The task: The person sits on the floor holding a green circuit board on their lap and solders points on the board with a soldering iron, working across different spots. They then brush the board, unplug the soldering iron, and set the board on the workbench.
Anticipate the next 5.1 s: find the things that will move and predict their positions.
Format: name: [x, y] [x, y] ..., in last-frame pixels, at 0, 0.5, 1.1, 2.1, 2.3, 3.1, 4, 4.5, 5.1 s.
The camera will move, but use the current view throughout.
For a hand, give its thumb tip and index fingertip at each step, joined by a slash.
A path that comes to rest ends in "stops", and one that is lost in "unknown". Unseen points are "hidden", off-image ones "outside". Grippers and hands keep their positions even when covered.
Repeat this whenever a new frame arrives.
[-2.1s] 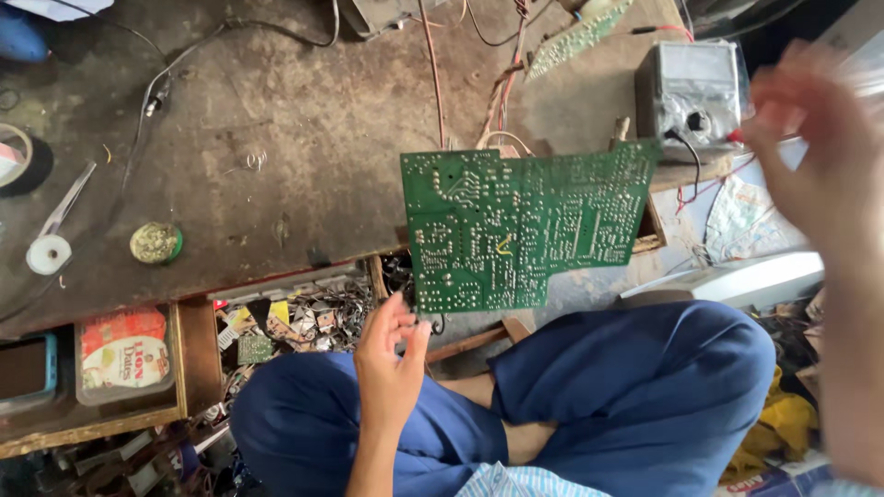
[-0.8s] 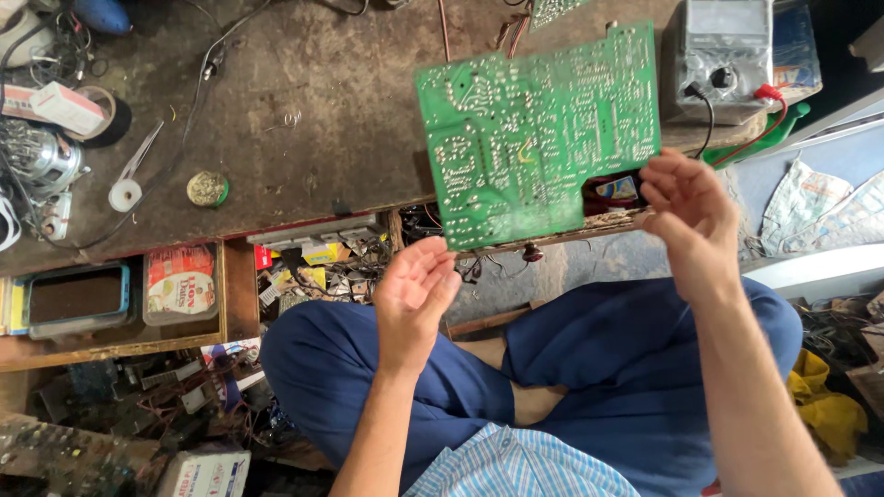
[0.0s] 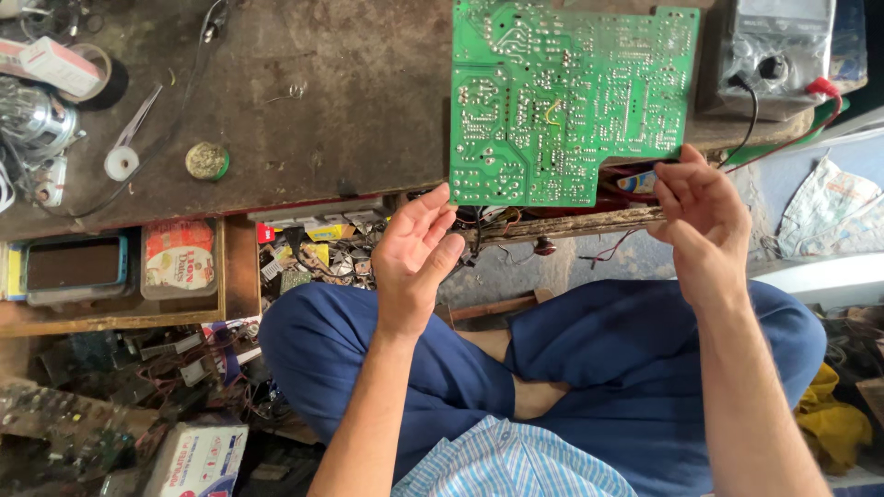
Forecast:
large green circuit board: [566, 105] [590, 83] [586, 73] stops
yellow soldering iron: hidden hidden hidden hidden hidden hidden [558, 258] [684, 317] [649, 249]
small round flux tin: [207, 162] [207, 162] [207, 162] [207, 162] [207, 162] [207, 162] [207, 162] [207, 162] [178, 147]
left hand: [459, 242]/[445, 193] [517, 261]/[502, 211] [432, 272]/[411, 243] [339, 322]/[319, 312] [338, 322]/[319, 312] [339, 327]/[322, 318] [332, 322]/[319, 315] [349, 321]/[332, 312] [213, 134]/[96, 102]
right hand: [662, 229]/[677, 171] [727, 192]/[727, 135] [566, 258]/[591, 182] [607, 215]/[738, 101] [597, 219]/[725, 111] [591, 284]/[594, 267] [567, 200]/[543, 206] [702, 329]/[648, 314] [800, 260]/[758, 231]

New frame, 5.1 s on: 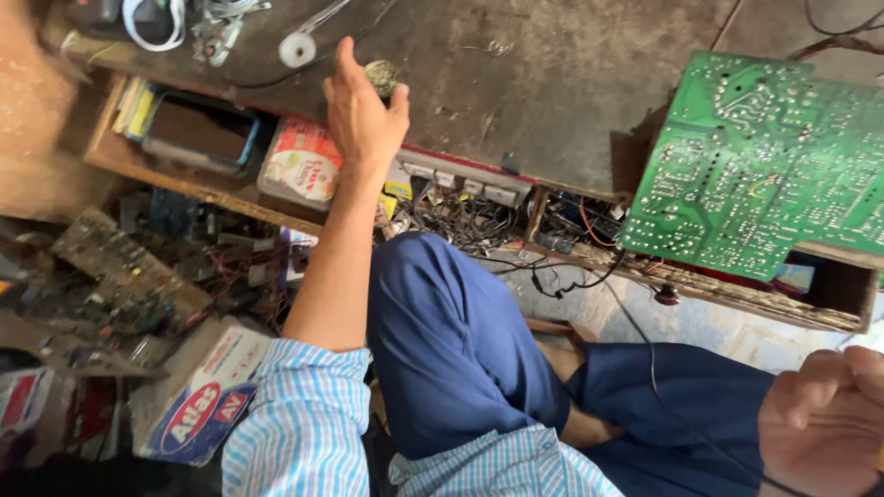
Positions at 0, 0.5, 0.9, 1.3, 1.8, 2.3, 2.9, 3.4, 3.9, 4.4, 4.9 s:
yellow soldering iron: [765, 335] [778, 266] [625, 211] [622, 205] [796, 337] [805, 363] [784, 352] [770, 333] [769, 328] [768, 325] [778, 328]
small round flux tin: [381, 79] [556, 139] stops
left hand: [409, 80]/[345, 16] [544, 120]/[507, 76] [479, 103]/[486, 93] [479, 104]/[487, 91] [519, 101]/[508, 93] [711, 186]/[715, 174] [717, 189]/[721, 184] [728, 192]/[720, 195] [731, 194]/[726, 197] [731, 193]/[725, 197] [739, 181]/[729, 188]
right hand: [883, 398]/[851, 359] [811, 342]/[805, 297] [633, 219]/[634, 200] [626, 211]/[630, 192] [823, 398]/[821, 358] [821, 398]/[823, 387] [789, 378]/[806, 371] [771, 356]/[785, 350] [771, 355]/[785, 347] [770, 352]/[784, 344] [803, 359]/[802, 354]

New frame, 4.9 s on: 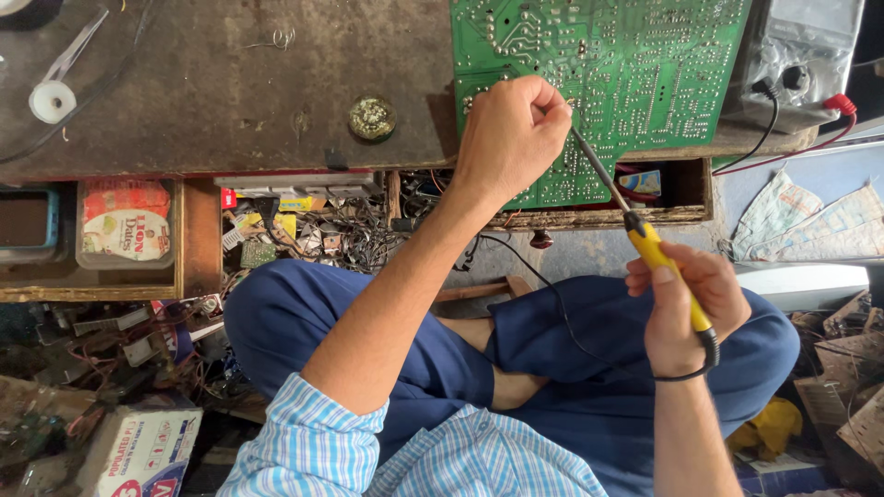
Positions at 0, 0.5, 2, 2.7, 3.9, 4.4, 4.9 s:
yellow soldering iron: [642, 239] [647, 229] [458, 165] [646, 278] [635, 242] [638, 243] [660, 258]
left hand: [564, 108]/[560, 117] [563, 77]/[559, 79] [245, 71]/[266, 101] [222, 71]/[250, 110] stops
right hand: [668, 262]/[667, 256] [690, 253]/[670, 240] [468, 163]/[464, 153] [655, 301]/[676, 284] [642, 270]/[658, 248] [647, 270]/[662, 248] [668, 285]/[688, 264]

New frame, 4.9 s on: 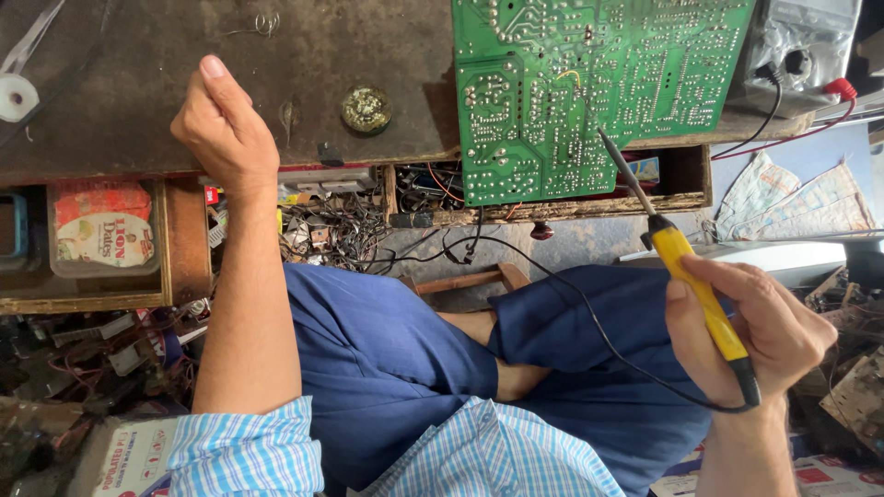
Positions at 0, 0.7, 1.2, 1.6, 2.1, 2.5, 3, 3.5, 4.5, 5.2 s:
yellow soldering iron: [671, 248] [650, 250] [653, 240] [655, 239] [654, 237] [699, 254] [675, 260] [657, 245] [652, 238] [653, 249]
left hand: [209, 61]/[236, 99] [206, 62]/[234, 100] [207, 62]/[235, 102] [208, 64]/[233, 102] [207, 66]/[234, 105] [251, 66]/[265, 116] [555, 146]/[460, 71] [558, 148]/[468, 72] stops
right hand: [679, 275]/[700, 254] [658, 276]/[672, 263] [662, 266]/[679, 247] [666, 261]/[679, 252] [669, 261]/[682, 252] [711, 273]/[728, 264] [686, 286]/[706, 278] [668, 269]/[684, 260] [667, 264]/[683, 255] [668, 273]/[679, 266]

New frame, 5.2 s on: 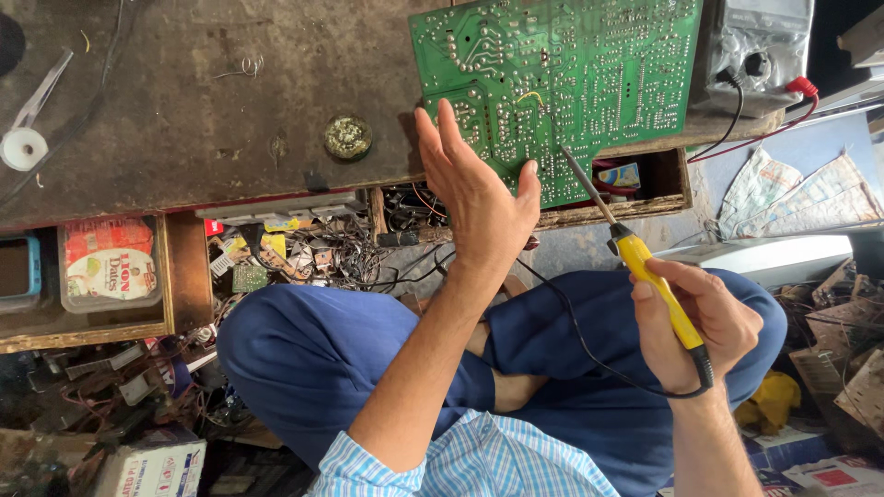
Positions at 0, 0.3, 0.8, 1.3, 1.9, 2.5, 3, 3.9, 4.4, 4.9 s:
yellow soldering iron: [631, 253] [629, 249] [635, 250] [651, 265] [626, 247] [644, 248] [627, 258] [642, 250] [626, 249] [626, 249]
right hand: [647, 275]/[658, 267] [644, 273]/[658, 259] [654, 270]/[666, 260] [665, 288]/[676, 281] [639, 271]/[654, 256] [654, 267]/[671, 259] [641, 280]/[654, 270] [651, 273]/[665, 265] [640, 274]/[654, 257] [639, 274]/[655, 258]

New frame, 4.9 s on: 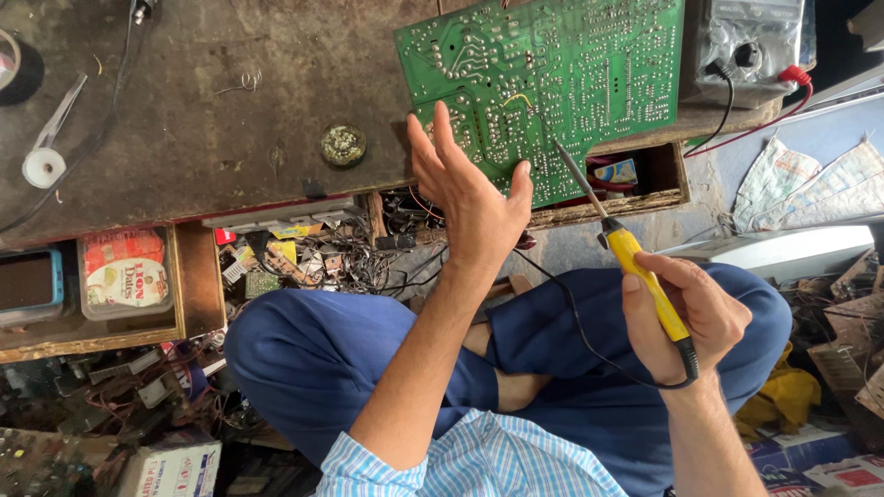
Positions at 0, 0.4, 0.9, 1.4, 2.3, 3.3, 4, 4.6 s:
large green circuit board: [541, 97] [542, 95] [540, 97] [529, 99] [496, 137] [514, 147] stops
yellow soldering iron: [622, 246] [626, 244] [652, 245] [680, 218] [596, 244] [591, 266] [591, 261] [587, 260]
left hand: [525, 167]/[435, 108] [526, 165]/[437, 106] [526, 167]/[434, 108] [446, 164]/[417, 134] [416, 187]/[387, 153] [426, 181]/[406, 121] [419, 184]/[402, 123] [422, 187]/[404, 128]
right hand: [635, 270]/[651, 254] [637, 270]/[651, 258] [664, 267]/[677, 261] [716, 251]/[705, 243] [626, 264]/[622, 257] [624, 287]/[616, 276] [622, 283]/[616, 271] [619, 280]/[613, 265]

